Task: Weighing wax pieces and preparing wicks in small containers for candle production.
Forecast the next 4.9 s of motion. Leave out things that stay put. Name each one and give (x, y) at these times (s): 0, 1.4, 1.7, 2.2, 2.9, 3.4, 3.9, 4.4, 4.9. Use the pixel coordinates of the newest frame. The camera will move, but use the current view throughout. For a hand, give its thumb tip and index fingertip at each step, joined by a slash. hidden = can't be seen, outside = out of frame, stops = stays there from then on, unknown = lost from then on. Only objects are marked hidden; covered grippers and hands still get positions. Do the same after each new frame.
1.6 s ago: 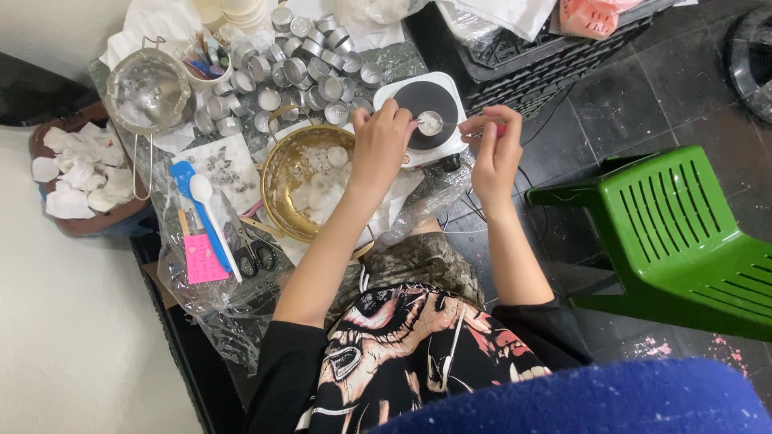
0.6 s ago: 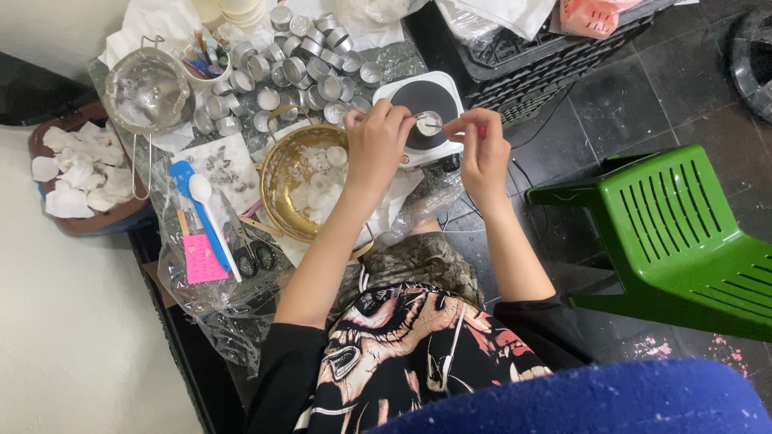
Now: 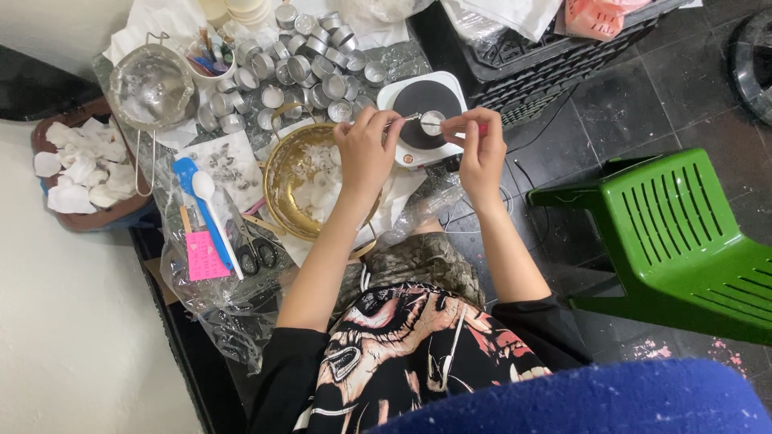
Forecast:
pink-handled metal pick: (461, 127) (390, 181) (371, 179) (373, 182) (377, 177) (471, 117) (464, 119) (457, 116) (458, 115)
metal tweezers: (404, 119) (347, 158) (319, 174) (317, 178) (325, 182) (321, 196) (322, 193) (322, 193) (363, 169)
left hand: (402, 122)/(397, 121) (341, 162)/(339, 160) (310, 178)/(309, 176) (319, 185)/(310, 178) (326, 190)/(320, 184) (333, 195)/(326, 192) (333, 194)/(326, 189) (331, 194)/(325, 190) (366, 174)/(362, 169)
right hand: (471, 120)/(464, 115) (399, 181)/(397, 184) (381, 181)/(374, 183) (383, 186)/(377, 183) (383, 177)/(375, 173) (478, 107)/(475, 103) (474, 110)/(469, 107) (461, 107)/(458, 104) (464, 107)/(457, 99)

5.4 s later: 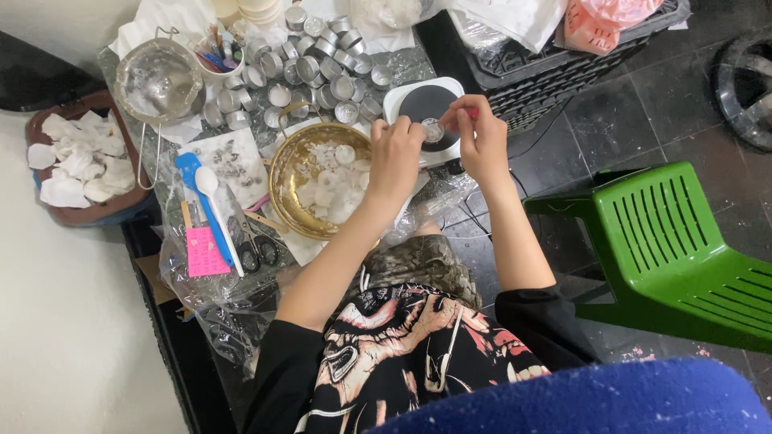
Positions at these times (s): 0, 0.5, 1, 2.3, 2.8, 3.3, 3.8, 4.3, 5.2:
small metal tealight cup with wax: (432, 130) (431, 131) (432, 131) (431, 132) (431, 132) (431, 133) (431, 130) (429, 131) (449, 119)
pink-handled metal pick: (458, 117) (464, 120) (468, 126) (466, 137) (463, 138) (469, 141) (470, 143) (463, 142) (475, 119)
metal tweezers: hidden hidden hidden (424, 131) (424, 131) (421, 130) (400, 140) (344, 182) (346, 184)
left hand: (422, 137)/(421, 140) (412, 135)/(416, 136) (415, 131)/(419, 133) (426, 130)/(419, 130) (426, 131)/(419, 131) (424, 129)/(417, 130) (400, 145)/(396, 142) (342, 187)/(339, 185) (343, 189)/(341, 186)
right hand: (461, 109)/(456, 105) (470, 109)/(464, 108) (472, 117)/(465, 114) (474, 137)/(471, 130) (471, 137)/(466, 133) (482, 139)/(475, 134) (481, 141)/(475, 136) (471, 141)/(466, 135) (481, 110)/(475, 109)

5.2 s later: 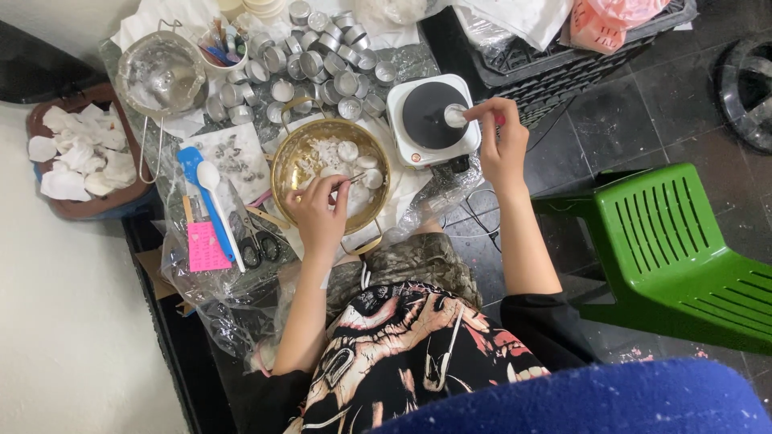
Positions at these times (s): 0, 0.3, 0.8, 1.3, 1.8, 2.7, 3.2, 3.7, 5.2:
pink-handled metal pick: (482, 117) (487, 121) (493, 119) (490, 112) (490, 111) (498, 116) (502, 115) (495, 132) (503, 122)
right hand: (489, 108)/(483, 106) (495, 112)/(489, 110) (506, 111)/(500, 109) (494, 101)/(489, 99) (499, 100)/(493, 98) (505, 110)/(503, 104) (511, 107)/(508, 95) (500, 131)/(499, 118) (511, 117)/(508, 111)

